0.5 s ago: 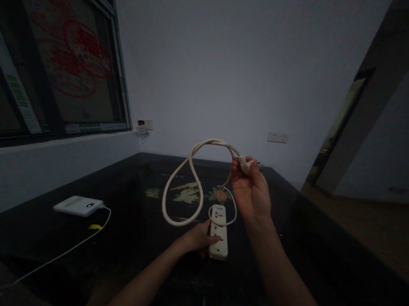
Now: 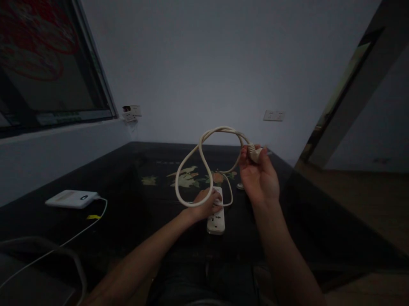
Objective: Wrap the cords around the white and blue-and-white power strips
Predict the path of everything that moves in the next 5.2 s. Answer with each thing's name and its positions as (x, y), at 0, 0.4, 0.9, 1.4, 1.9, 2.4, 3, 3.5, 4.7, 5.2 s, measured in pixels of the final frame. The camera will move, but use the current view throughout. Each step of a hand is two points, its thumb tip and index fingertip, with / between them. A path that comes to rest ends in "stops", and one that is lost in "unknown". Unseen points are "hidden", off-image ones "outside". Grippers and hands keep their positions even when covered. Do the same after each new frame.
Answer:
left hand: (220, 207)/(221, 201) (210, 197)/(211, 197) (203, 181)/(209, 185) (207, 190)/(208, 194) (209, 197)/(209, 198) (198, 211)/(201, 213) (194, 216)/(192, 220) (195, 199)/(196, 200) (208, 200)/(206, 197) (208, 197)/(207, 190)
right hand: (264, 147)/(259, 149) (287, 143)/(278, 145) (231, 179)/(225, 178) (245, 182)/(241, 182) (266, 175)/(262, 174) (261, 181)/(263, 183) (282, 189)/(287, 192) (253, 183)/(257, 180) (220, 182)/(221, 183) (221, 183)/(221, 183)

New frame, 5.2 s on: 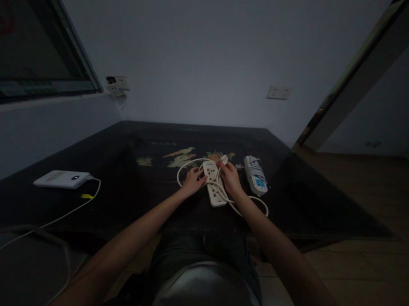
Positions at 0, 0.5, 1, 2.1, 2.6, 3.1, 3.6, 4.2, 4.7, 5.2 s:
white power strip with cord: (214, 183) (214, 174) (213, 171) (213, 170) (204, 169) (201, 168) (193, 162) (193, 164) (192, 162) (179, 155)
left hand: (206, 177)/(205, 170) (211, 173)/(202, 156) (210, 174)/(202, 154) (209, 176)/(204, 156) (204, 170)/(198, 151) (200, 167)/(196, 151) (191, 159)/(189, 146) (193, 161)/(191, 148) (192, 160)/(189, 146) (178, 152)/(173, 140)
right hand: (219, 162)/(220, 163) (228, 157)/(227, 153) (228, 161)/(226, 155) (223, 171)/(221, 169) (228, 185)/(218, 167) (217, 179)/(214, 176) (229, 183)/(229, 186) (255, 200)/(256, 205) (283, 194)/(283, 202) (346, 204)/(338, 211)

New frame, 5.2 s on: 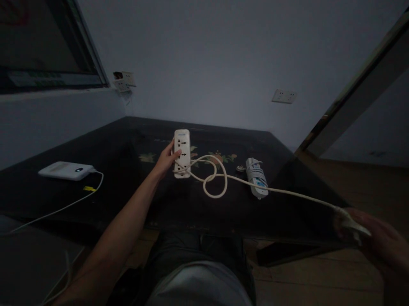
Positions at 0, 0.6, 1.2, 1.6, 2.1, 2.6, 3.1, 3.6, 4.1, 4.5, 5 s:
white power strip with cord: (182, 154) (185, 158) (189, 159) (188, 155) (188, 153) (189, 153) (186, 153) (184, 150) (186, 153) (192, 153) (207, 160)
left hand: (181, 151)/(176, 139) (186, 153)/(182, 142) (190, 156)/(184, 143) (188, 153)/(180, 139) (188, 154)/(181, 137) (188, 154)/(181, 137) (187, 153)/(178, 137) (184, 151)/(175, 136) (187, 153)/(178, 137) (190, 158)/(182, 139) (198, 173)/(199, 153)
right hand: (349, 212)/(340, 218) (322, 176)/(304, 173) (211, 175)/(211, 174) (211, 186)/(211, 185) (206, 191)/(210, 191) (205, 192)/(208, 190) (221, 201)/(220, 201) (219, 201)/(219, 200) (200, 186)/(203, 189) (208, 175)/(214, 163) unknown

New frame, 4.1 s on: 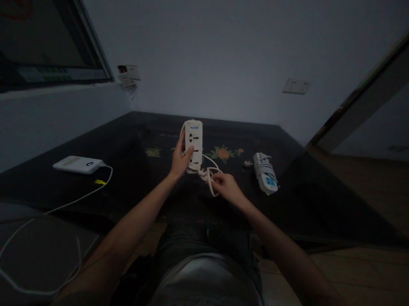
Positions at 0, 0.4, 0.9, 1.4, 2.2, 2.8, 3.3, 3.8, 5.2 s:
white power strip with cord: (194, 147) (199, 147) (216, 154) (218, 158) (201, 149) (213, 158) (205, 151) (202, 150) (206, 170)
left hand: (194, 147)/(185, 131) (198, 152)/(189, 133) (207, 167)/(208, 147) (207, 170)/(207, 149) (199, 153)/(192, 134) (207, 167)/(205, 145) (203, 156)/(199, 137) (200, 152)/(195, 135) (210, 173)/(212, 153)
right hand: (208, 181)/(210, 183) (216, 170)/(222, 157) unknown

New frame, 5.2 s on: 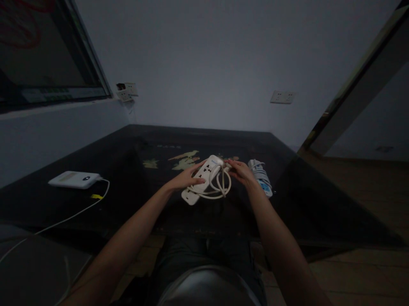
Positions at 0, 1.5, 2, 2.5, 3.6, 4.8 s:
white power strip with cord: (203, 179) (196, 173) (196, 176) (197, 175) (199, 173) (185, 164)
left hand: (205, 181)/(207, 162) (200, 171)/(194, 161) unknown
right hand: (227, 160)/(225, 162) (215, 165)/(216, 151) (211, 170)/(213, 154) (214, 168)/(214, 157) (211, 169)/(206, 160) (215, 166)/(215, 156)

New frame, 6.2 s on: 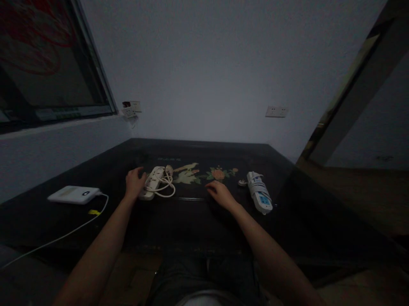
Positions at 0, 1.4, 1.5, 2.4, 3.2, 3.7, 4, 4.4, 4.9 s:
blue-and-white power strip with cord: (259, 191) (243, 188) (234, 182) (210, 169) (214, 179) (196, 166) (207, 178) (220, 195) (212, 172)
left hand: (146, 173)/(145, 169) (203, 195)/(208, 189) (220, 198)/(222, 192) (208, 181)/(208, 180) (207, 189)/(207, 189) (199, 174)/(198, 176) (205, 184)/(205, 187) (208, 200)/(210, 205) (203, 182)/(208, 183)
right hand: (209, 190)/(204, 188) (236, 179)/(244, 168) (229, 175)/(239, 163) (222, 177)/(222, 179) (242, 170)/(240, 171) (245, 168)/(240, 172) (255, 166)/(250, 164) (253, 166)/(249, 166) (226, 178)/(222, 174)

